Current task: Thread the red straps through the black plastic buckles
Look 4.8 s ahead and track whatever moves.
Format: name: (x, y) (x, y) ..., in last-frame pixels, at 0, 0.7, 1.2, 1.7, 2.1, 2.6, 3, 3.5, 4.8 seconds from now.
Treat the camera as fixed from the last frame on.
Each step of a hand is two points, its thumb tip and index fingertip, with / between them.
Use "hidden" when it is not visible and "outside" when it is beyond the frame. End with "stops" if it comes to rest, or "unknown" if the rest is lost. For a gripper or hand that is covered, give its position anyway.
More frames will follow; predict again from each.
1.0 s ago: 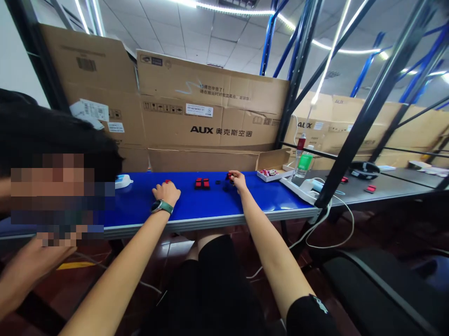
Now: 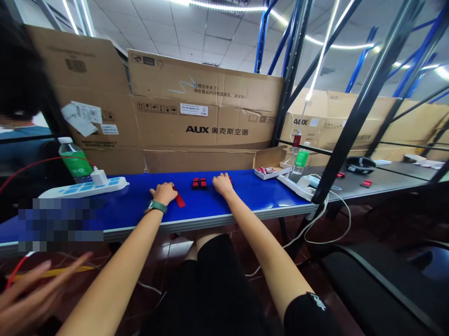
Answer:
red strap: (180, 200) (170, 188) (175, 183) (197, 195) (192, 197) (189, 198) (189, 193) (220, 196) (197, 189)
black plastic buckle: hidden (213, 173) (217, 170) (206, 175) (192, 177) (173, 179) (176, 180) (185, 184) (187, 182)
left hand: (173, 193)/(175, 188) (170, 189)/(162, 185) (178, 179)/(175, 177) (199, 189)/(197, 181) (192, 182)/(193, 176) (179, 180)/(177, 175) (177, 178)/(179, 181) (187, 184)/(185, 183) (190, 185)/(186, 181)
right hand: (218, 182)/(216, 181) (216, 175)/(214, 169) (220, 173)/(218, 168) (209, 175)/(211, 170) (195, 182)/(195, 178) (193, 200)/(192, 194) (193, 192)/(190, 192) (193, 186)/(192, 185) (194, 184)/(190, 182)

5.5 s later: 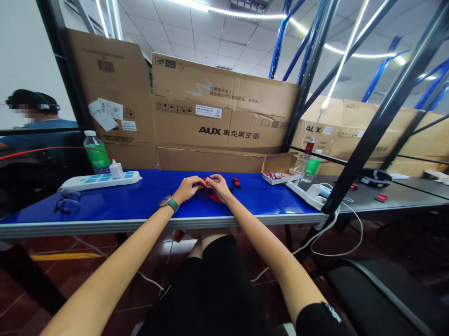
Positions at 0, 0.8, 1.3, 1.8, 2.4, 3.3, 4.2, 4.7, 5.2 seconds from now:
red strap: (212, 194) (207, 193) (205, 191) (206, 206) (206, 203) (217, 197) (211, 191) (207, 195) (211, 196)
black plastic buckle: (232, 189) (232, 189) (232, 189) (232, 189) (232, 189) hidden (232, 183) (220, 183) (208, 181)
left hand: (202, 186)/(205, 187) (201, 184)/(204, 184) (200, 183)/(202, 183) (202, 182)/(205, 180) (197, 180)/(201, 181) (193, 181)/(197, 182) (194, 189)/(196, 186) (192, 187)/(193, 189) (205, 195)/(208, 185)
right hand: (206, 179)/(211, 178) (206, 185)/(204, 184) (206, 185)/(203, 179) (206, 180)/(209, 175) (204, 182)/(205, 179) (203, 183)/(205, 179) (233, 185)/(231, 182) (218, 183)/(220, 179) (209, 183)/(210, 179)

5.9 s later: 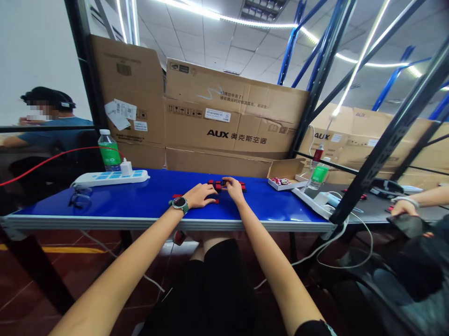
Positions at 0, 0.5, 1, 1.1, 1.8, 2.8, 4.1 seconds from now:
red strap: (213, 200) (207, 189) (210, 189) (211, 190) (212, 191) (211, 185) (211, 184)
black plastic buckle: (223, 183) (219, 186) (213, 188) (213, 189) (215, 191) hidden hidden
left hand: (215, 201)/(216, 197) (210, 190)/(210, 188) (211, 193)/(210, 192) (211, 193)/(210, 190) (213, 197)/(213, 191) (208, 183)/(207, 185) (207, 185)/(207, 187)
right hand: (225, 182)/(222, 180) (220, 183)/(217, 182) (212, 191)/(214, 185) (212, 191)/(214, 187) (217, 191)/(217, 190) (212, 186)/(209, 184) (213, 187)/(215, 187)

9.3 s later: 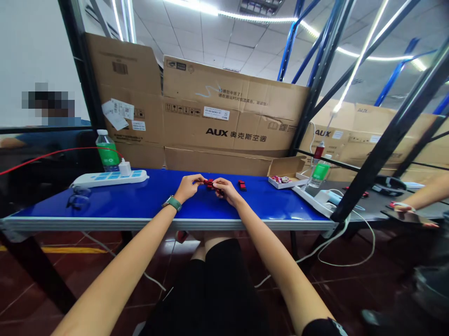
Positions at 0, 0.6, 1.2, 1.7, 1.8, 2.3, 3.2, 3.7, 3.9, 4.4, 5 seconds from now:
red strap: (209, 184) (198, 185) (203, 185) (203, 185) (203, 185) (204, 185) (208, 184) (206, 184) (205, 184) (212, 183) (205, 186)
red strap with black buckle: (242, 186) (242, 186) (234, 184) stops
left hand: (203, 182)/(206, 183) (194, 185)/(197, 183) (198, 190)/(199, 181) (194, 197)/(198, 187) (194, 197)/(198, 187) (193, 186)/(205, 180) (204, 188)/(207, 183) (205, 189)/(208, 183) (205, 188)/(207, 182) (205, 187)/(206, 180) (204, 189)/(206, 185)
right hand: (214, 185)/(215, 184) (197, 188)/(198, 182) (231, 186)/(228, 176) (226, 205)/(220, 195) (226, 205)/(221, 195) (218, 183)/(213, 182) (211, 185)/(209, 182) (212, 183)/(211, 184) (211, 182)/(210, 184) (227, 178)/(225, 174) (206, 190)/(204, 183)

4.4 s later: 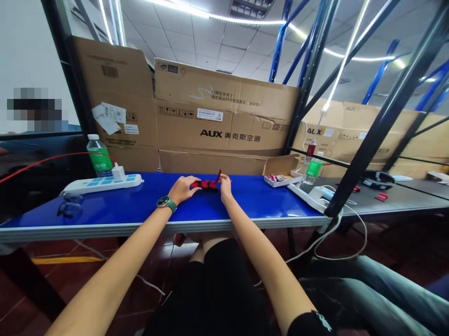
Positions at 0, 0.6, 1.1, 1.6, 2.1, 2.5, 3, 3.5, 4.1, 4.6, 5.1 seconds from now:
red strap: (206, 184) (199, 188) (193, 182) (181, 187) (188, 206) stops
left hand: (200, 188)/(201, 181) (199, 190)/(201, 186) (180, 178)/(184, 177) (174, 175)/(173, 171) (198, 192)/(196, 193) (194, 190)/(197, 188) (199, 191)/(202, 183) (200, 189)/(202, 184) (200, 188)/(203, 182) stops
right hand: (222, 179)/(220, 175) (201, 191)/(200, 185) (205, 191)/(208, 188) (220, 188)/(221, 184) (204, 192)/(205, 189) (209, 188)/(207, 185) (209, 183)/(204, 180) (208, 183)/(207, 184) (211, 179)/(209, 181) (227, 182)/(228, 170) (200, 190)/(202, 185)

